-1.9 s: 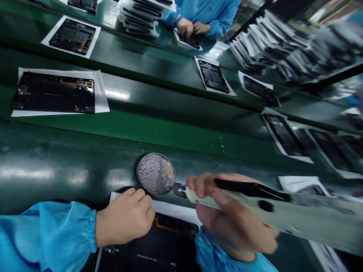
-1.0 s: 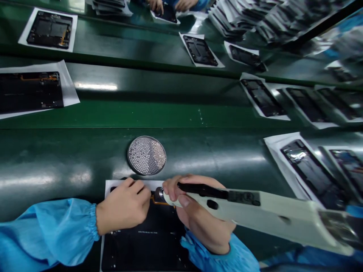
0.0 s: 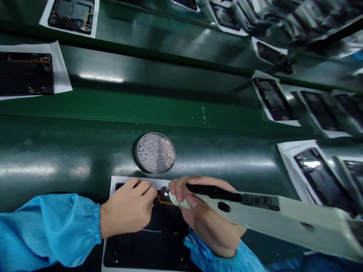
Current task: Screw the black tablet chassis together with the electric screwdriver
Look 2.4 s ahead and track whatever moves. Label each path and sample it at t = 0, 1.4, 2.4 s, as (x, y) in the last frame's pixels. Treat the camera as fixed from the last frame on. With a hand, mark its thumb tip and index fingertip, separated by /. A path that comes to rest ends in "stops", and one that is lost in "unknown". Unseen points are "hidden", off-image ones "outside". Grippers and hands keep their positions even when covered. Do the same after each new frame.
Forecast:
pale green electric screwdriver: (264, 214) (247, 170) (230, 213)
left hand: (154, 202)/(148, 200) (153, 205)/(154, 193) (152, 201)/(146, 201)
right hand: (185, 193)/(192, 184) (180, 163)/(186, 157) (178, 194)/(181, 185)

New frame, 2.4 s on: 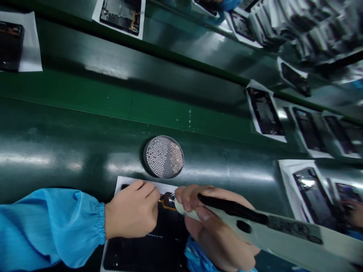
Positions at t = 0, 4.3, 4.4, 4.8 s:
left hand: (158, 206)/(151, 205) (104, 235)/(103, 224) unknown

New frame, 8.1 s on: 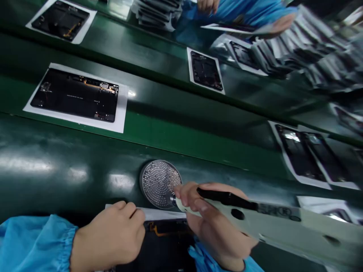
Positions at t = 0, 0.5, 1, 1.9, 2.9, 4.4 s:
pale green electric screwdriver: (272, 223) (266, 222) outside outside (349, 270) outside
black tablet chassis on white sheet: (159, 249) (158, 247) outside outside (204, 259) (197, 257)
left hand: (135, 229)/(133, 231) (145, 222)/(142, 226) (163, 223)/(162, 227) (186, 234)/(175, 231) (193, 235)/(187, 225) (190, 230)/(184, 222)
right hand: (198, 198)/(209, 189) (199, 198)/(209, 193) (303, 271)/(335, 268) (249, 247)/(270, 243) (269, 234)/(287, 228) (240, 238)/(254, 233)

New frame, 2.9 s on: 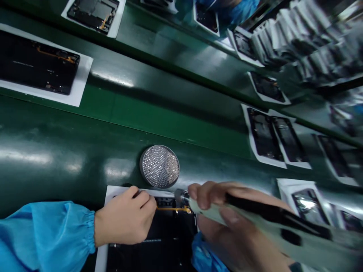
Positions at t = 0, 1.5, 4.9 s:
pale green electric screwdriver: (278, 230) (255, 240) (362, 206)
black tablet chassis on white sheet: (152, 238) (149, 238) (111, 90)
black tablet chassis on white sheet: (265, 134) (265, 134) (235, 107)
left hand: (153, 216)/(151, 207) (151, 211)/(149, 205) (209, 105)/(201, 105)
right hand: (212, 203)/(227, 194) (187, 212)/(196, 203) (331, 174)/(329, 175)

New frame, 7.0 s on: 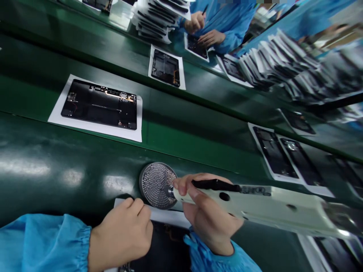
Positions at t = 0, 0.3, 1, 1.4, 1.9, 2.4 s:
pale green electric screwdriver: (258, 204) (315, 229) outside outside outside outside
black tablet chassis on white sheet: (159, 249) (168, 252) (176, 268) (169, 267) stops
left hand: (145, 222)/(140, 226) (145, 220)/(143, 222) (169, 223)/(164, 222) (168, 227)/(162, 225) (170, 235)/(162, 231) (171, 237)/(163, 232)
right hand: (190, 186)/(198, 180) (230, 204)/(242, 192) (306, 241)/(286, 210) (256, 245)/(274, 236) (226, 239)/(238, 233) (221, 238)/(228, 233)

